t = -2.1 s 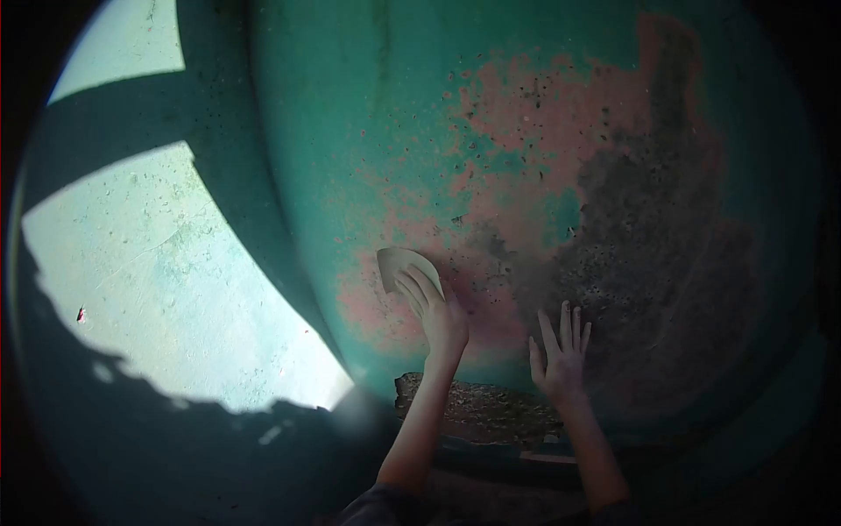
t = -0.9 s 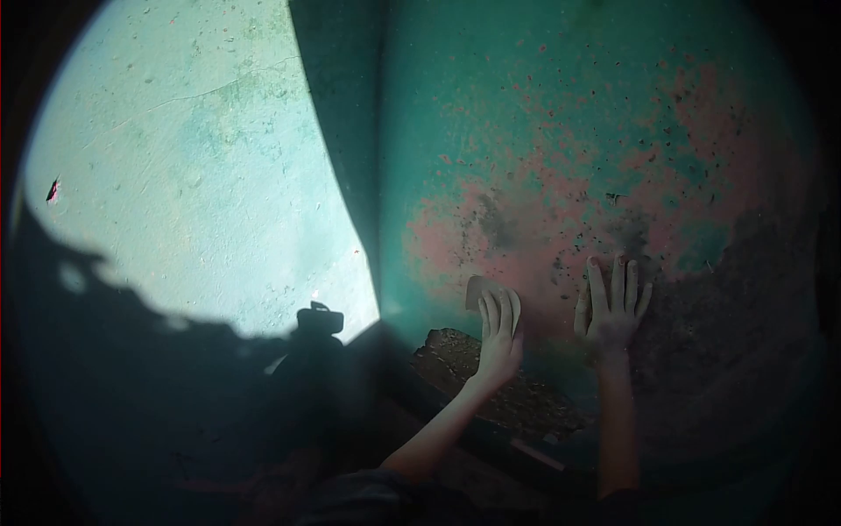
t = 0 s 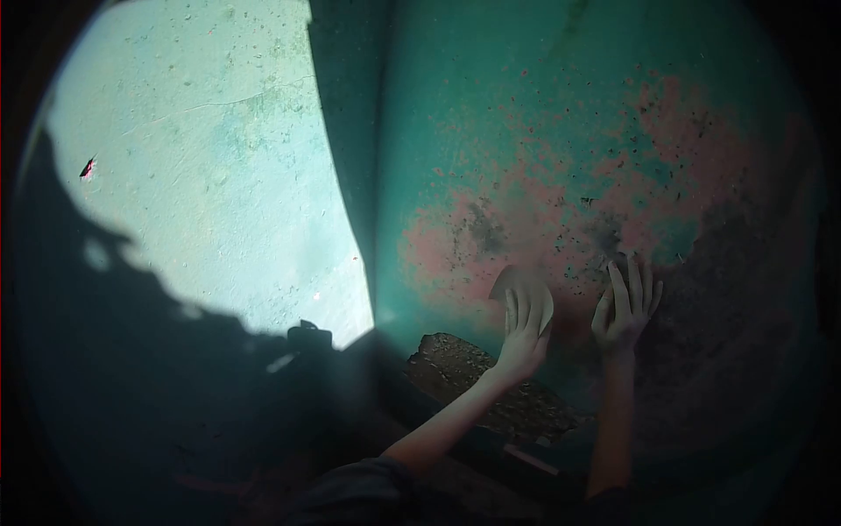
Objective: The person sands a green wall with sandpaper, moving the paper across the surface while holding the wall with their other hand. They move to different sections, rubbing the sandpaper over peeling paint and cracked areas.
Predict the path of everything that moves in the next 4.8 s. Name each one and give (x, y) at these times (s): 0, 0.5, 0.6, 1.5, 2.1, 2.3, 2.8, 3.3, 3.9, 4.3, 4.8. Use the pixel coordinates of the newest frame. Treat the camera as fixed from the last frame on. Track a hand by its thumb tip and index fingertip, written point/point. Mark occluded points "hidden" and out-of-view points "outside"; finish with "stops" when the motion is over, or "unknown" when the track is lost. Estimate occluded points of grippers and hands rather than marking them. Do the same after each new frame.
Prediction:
sandpaper sheet: (523, 295) (519, 284) (495, 252) (584, 280) (655, 366) (668, 370) (686, 371) (699, 368) (651, 390) (650, 388) (647, 384)
left hand: (540, 315)/(527, 279) (534, 311)/(524, 269) (521, 288)/(508, 244) (577, 326)/(600, 288) (635, 369)/(678, 341) (656, 351)/(692, 319) (656, 355)/(691, 314) (662, 354)/(692, 314) (673, 354)/(690, 317) unknown
right hand: (611, 294)/(613, 266) (624, 309)/(624, 284) (624, 310)/(625, 285) (585, 334)/(585, 300) (631, 364)/(671, 343) (649, 372)/(673, 355) (659, 372)/(680, 358) (661, 377)/(687, 357) (635, 396)/(656, 373) (633, 397)/(660, 372) (627, 392)/(648, 369)

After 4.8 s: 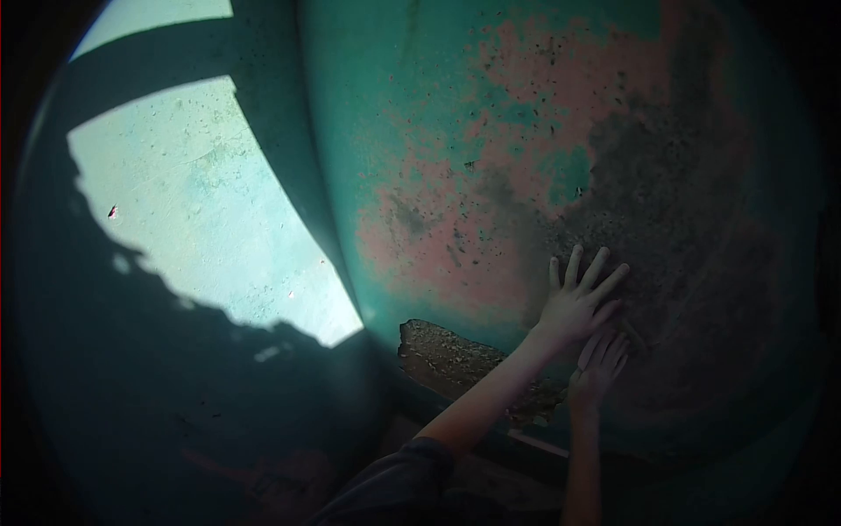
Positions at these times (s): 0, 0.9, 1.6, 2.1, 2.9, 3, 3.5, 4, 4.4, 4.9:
sandpaper sheet: (614, 341) (608, 330) (650, 297) (646, 300) (611, 304) (609, 304) (601, 305) (588, 314) (596, 304) (569, 322)
right hand: (593, 352)/(611, 324) (581, 344)/(606, 315) (618, 316)/(637, 289) (614, 318)/(636, 289) (575, 322)/(601, 294) (576, 318)/(600, 293) (572, 310)/(597, 289) (566, 319)/(589, 298) (567, 310)/(593, 288) (546, 326)/(567, 300)

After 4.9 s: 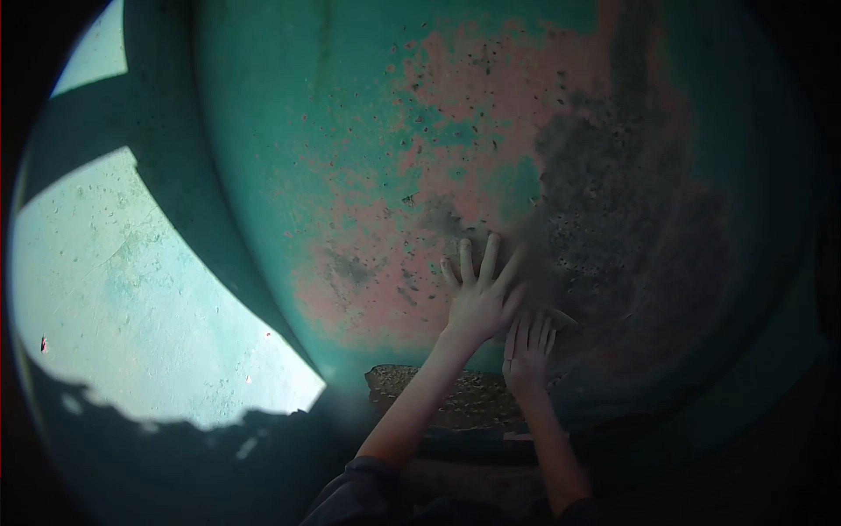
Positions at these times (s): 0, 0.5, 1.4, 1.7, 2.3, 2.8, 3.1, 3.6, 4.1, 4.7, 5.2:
sandpaper sheet: (540, 325) (547, 310) (555, 305) (556, 305) (559, 298) (568, 285) (538, 328) (560, 308) (594, 236) (608, 214) (611, 326)
right hand: (518, 336)/(532, 305) (523, 328)/(536, 295) (526, 323)/(540, 291) (526, 321)/(544, 289) (526, 316)/(542, 285) (532, 309)/(548, 276) (518, 339)/(531, 305) (535, 328)/(549, 292) (565, 279)/(580, 232) (578, 256)/(598, 204) (583, 348)/(610, 319)

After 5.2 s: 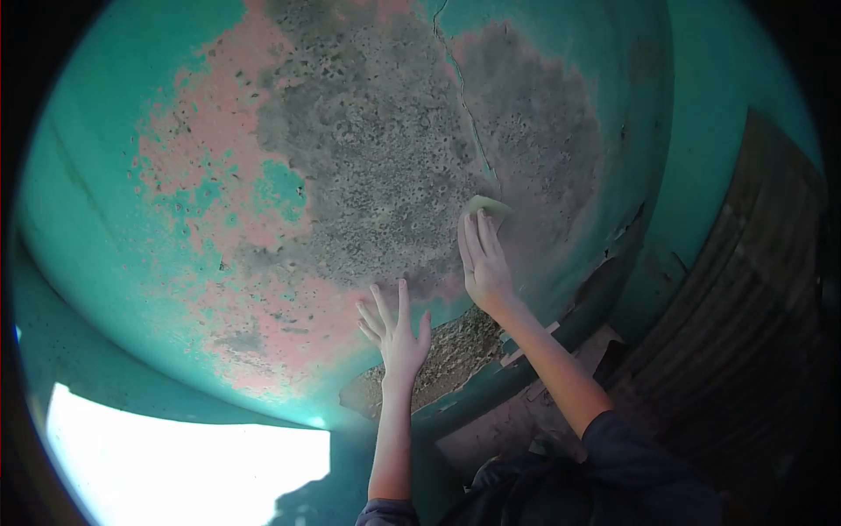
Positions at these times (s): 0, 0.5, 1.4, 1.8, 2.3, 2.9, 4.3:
sandpaper sheet: (484, 224) (502, 263) (558, 199) (554, 206) (558, 199) (550, 163) (535, 67)
left hand: (427, 318)/(405, 284) (459, 317)/(443, 283) (522, 235)/(504, 196) (519, 236)/(499, 201) (521, 235)/(502, 200) (517, 235)/(507, 197) (469, 150)/(458, 106)
right hand: (474, 261)/(475, 219) (488, 287)/(500, 253) (540, 224)/(552, 186) (536, 230)/(548, 192) (543, 218)/(555, 183) (538, 200)/(541, 158) (528, 116)/(516, 76)

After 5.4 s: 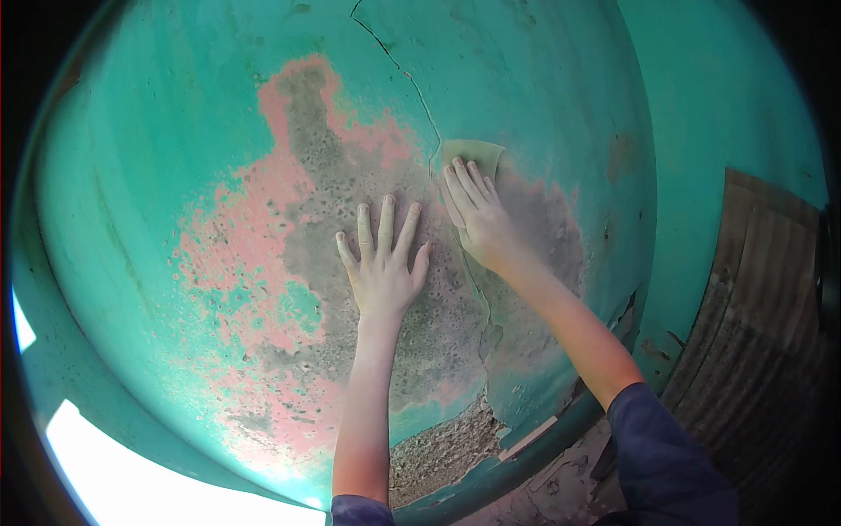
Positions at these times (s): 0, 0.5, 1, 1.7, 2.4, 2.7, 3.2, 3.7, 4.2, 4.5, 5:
sandpaper sheet: (469, 168) (479, 154) (487, 171) (514, 147) (529, 290) (534, 295) (520, 326) (507, 317) (474, 286) (464, 350) (464, 347)
left hand: (425, 247)/(415, 206) (434, 235)/(420, 194) (450, 230)/(423, 183) (444, 242)/(419, 199) (435, 245)/(417, 209) (435, 244)/(415, 210) (433, 247)/(413, 213) (434, 249)/(416, 214) (422, 308)/(394, 282) (394, 390)/(354, 379) (405, 389)/(355, 381)
right hand: (462, 217)/(452, 175) (479, 199)/(463, 161) (487, 214)/(469, 176) (490, 193)/(489, 154) (507, 325)/(508, 296) (513, 324)/(515, 299) (518, 350)/(516, 322) (501, 347)/(501, 313) (464, 328)/(450, 293) (449, 371)/(438, 345) (435, 368)/(440, 340)

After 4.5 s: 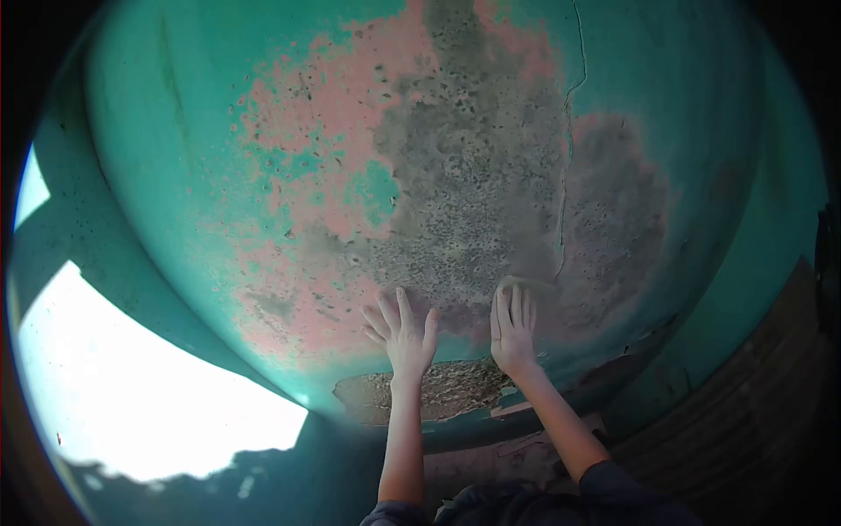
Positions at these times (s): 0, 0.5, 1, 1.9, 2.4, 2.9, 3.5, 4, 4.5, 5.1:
sandpaper sheet: (522, 299) (524, 295) (487, 287) (484, 337) (521, 335) (555, 339) (577, 313) (602, 308) (629, 297) (625, 299)
right hand: (498, 313)/(499, 283) (485, 306)/(503, 278) (478, 314)/(475, 288) (467, 360)/(479, 331) (478, 354)/(496, 330) (519, 348)/(537, 328) (551, 326)/(577, 306) (574, 316)/(595, 299) (591, 307)/(612, 284) (606, 307)/(621, 293)

